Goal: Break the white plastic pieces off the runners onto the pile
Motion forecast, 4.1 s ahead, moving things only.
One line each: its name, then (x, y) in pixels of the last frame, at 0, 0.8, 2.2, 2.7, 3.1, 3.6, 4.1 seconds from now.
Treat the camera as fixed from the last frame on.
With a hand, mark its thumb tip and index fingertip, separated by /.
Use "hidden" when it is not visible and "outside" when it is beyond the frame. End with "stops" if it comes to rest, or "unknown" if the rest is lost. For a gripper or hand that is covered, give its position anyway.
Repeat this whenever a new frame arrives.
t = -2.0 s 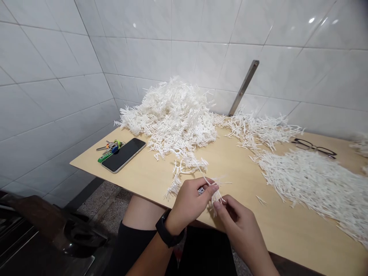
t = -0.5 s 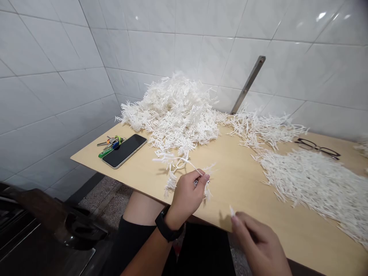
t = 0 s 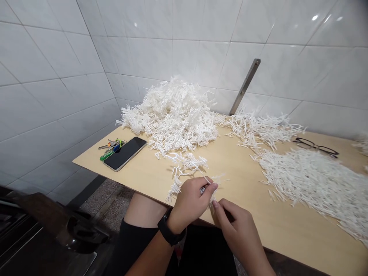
white branched plastic runner: (190, 173) (181, 169) (182, 175) (179, 169) (179, 172) (175, 171) (174, 172)
small white plastic piece: hidden hidden hidden (230, 209) (247, 191) hidden hidden
left hand: (217, 182)/(215, 194) (206, 175)/(207, 187) (212, 178)/(214, 188) (207, 174)/(209, 184) (209, 176)/(211, 186) (205, 172)/(207, 181) (207, 171)/(213, 182)

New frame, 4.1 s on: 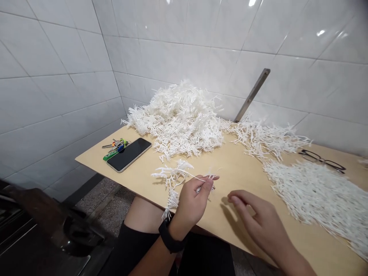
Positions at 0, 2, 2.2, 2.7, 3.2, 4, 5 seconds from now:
white branched plastic runner: (179, 178) (177, 184) (184, 186) (186, 187) (183, 185) (184, 187) (187, 187)
small white plastic piece: hidden (249, 219) (265, 200) (271, 195) stops
left hand: (215, 179)/(220, 191) (214, 180)/(223, 189) (221, 185)/(232, 187) (226, 195)/(239, 194) (215, 180)/(229, 185) (220, 187)/(237, 187) (227, 193)/(239, 191)
right hand: (235, 199)/(231, 201) (254, 222)/(252, 225) (273, 217)/(266, 203) (221, 210)/(224, 230) (253, 210)/(259, 231) (253, 203)/(252, 221) (227, 217)/(243, 240)

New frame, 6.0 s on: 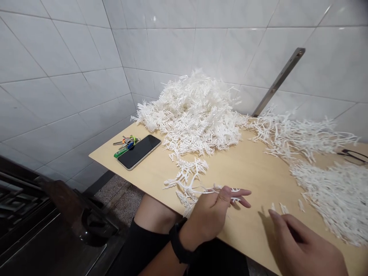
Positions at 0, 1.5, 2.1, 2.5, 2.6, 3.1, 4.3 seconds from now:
white branched plastic runner: (193, 186) (189, 181) (191, 183) (191, 183) (191, 183) (187, 179) (193, 183)
left hand: (230, 185)/(253, 193) (219, 176)/(245, 190) (230, 187)/(258, 202) (227, 184)/(251, 200) (227, 184)/(249, 199) (212, 171)/(238, 188) (233, 190)/(259, 203)

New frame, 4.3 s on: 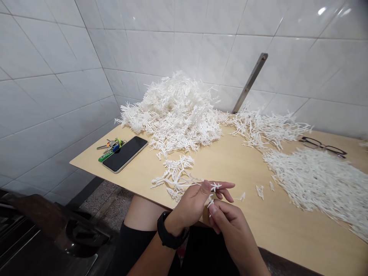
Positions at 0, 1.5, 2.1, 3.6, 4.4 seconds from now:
white branched plastic runner: (179, 178) (168, 176) (169, 175) (171, 174) (199, 180)
left hand: (214, 179)/(236, 187) (196, 168)/(211, 176) (197, 168)/(210, 176) (206, 170)/(212, 183) (232, 209)/(232, 202)
right hand: (212, 201)/(218, 226) (290, 177)/(277, 170) (256, 135)/(255, 131) (302, 173)/(300, 168) (218, 185)/(211, 186)

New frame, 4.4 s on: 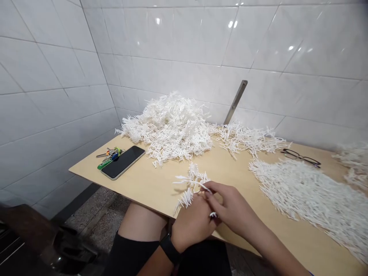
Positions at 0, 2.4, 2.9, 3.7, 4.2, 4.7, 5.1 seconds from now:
white branched plastic runner: (192, 186) (210, 185) (214, 191) (225, 161) (229, 163) (222, 165) (217, 161)
right hand: (209, 190)/(202, 191) (219, 208)/(215, 193) (228, 212)/(218, 206) (235, 152)/(230, 159) (242, 152)/(234, 153) (251, 152)/(240, 153) (232, 173)/(226, 174)

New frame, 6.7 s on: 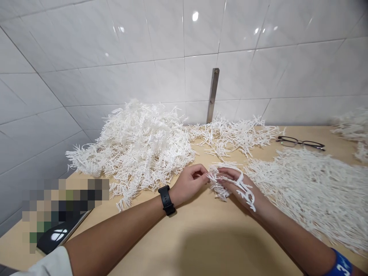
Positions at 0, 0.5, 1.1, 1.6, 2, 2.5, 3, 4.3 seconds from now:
white branched plastic runner: (230, 184) (230, 186) (224, 177) (228, 185) (229, 181) (231, 185) (231, 187) (217, 177)
left hand: (214, 176)/(210, 180) (217, 174)/(214, 176) (211, 172)/(206, 169) (216, 170)/(210, 172) (216, 175)/(217, 179) (219, 182)/(221, 184) (218, 184)/(220, 186) (218, 174)/(212, 178)
right hand: (217, 178)/(219, 172) (220, 176)/(225, 186) (232, 167)/(223, 161) (215, 180)/(223, 190) (219, 176)/(220, 177) (217, 181)/(223, 189) (217, 181)/(215, 187) (230, 166)/(228, 174)

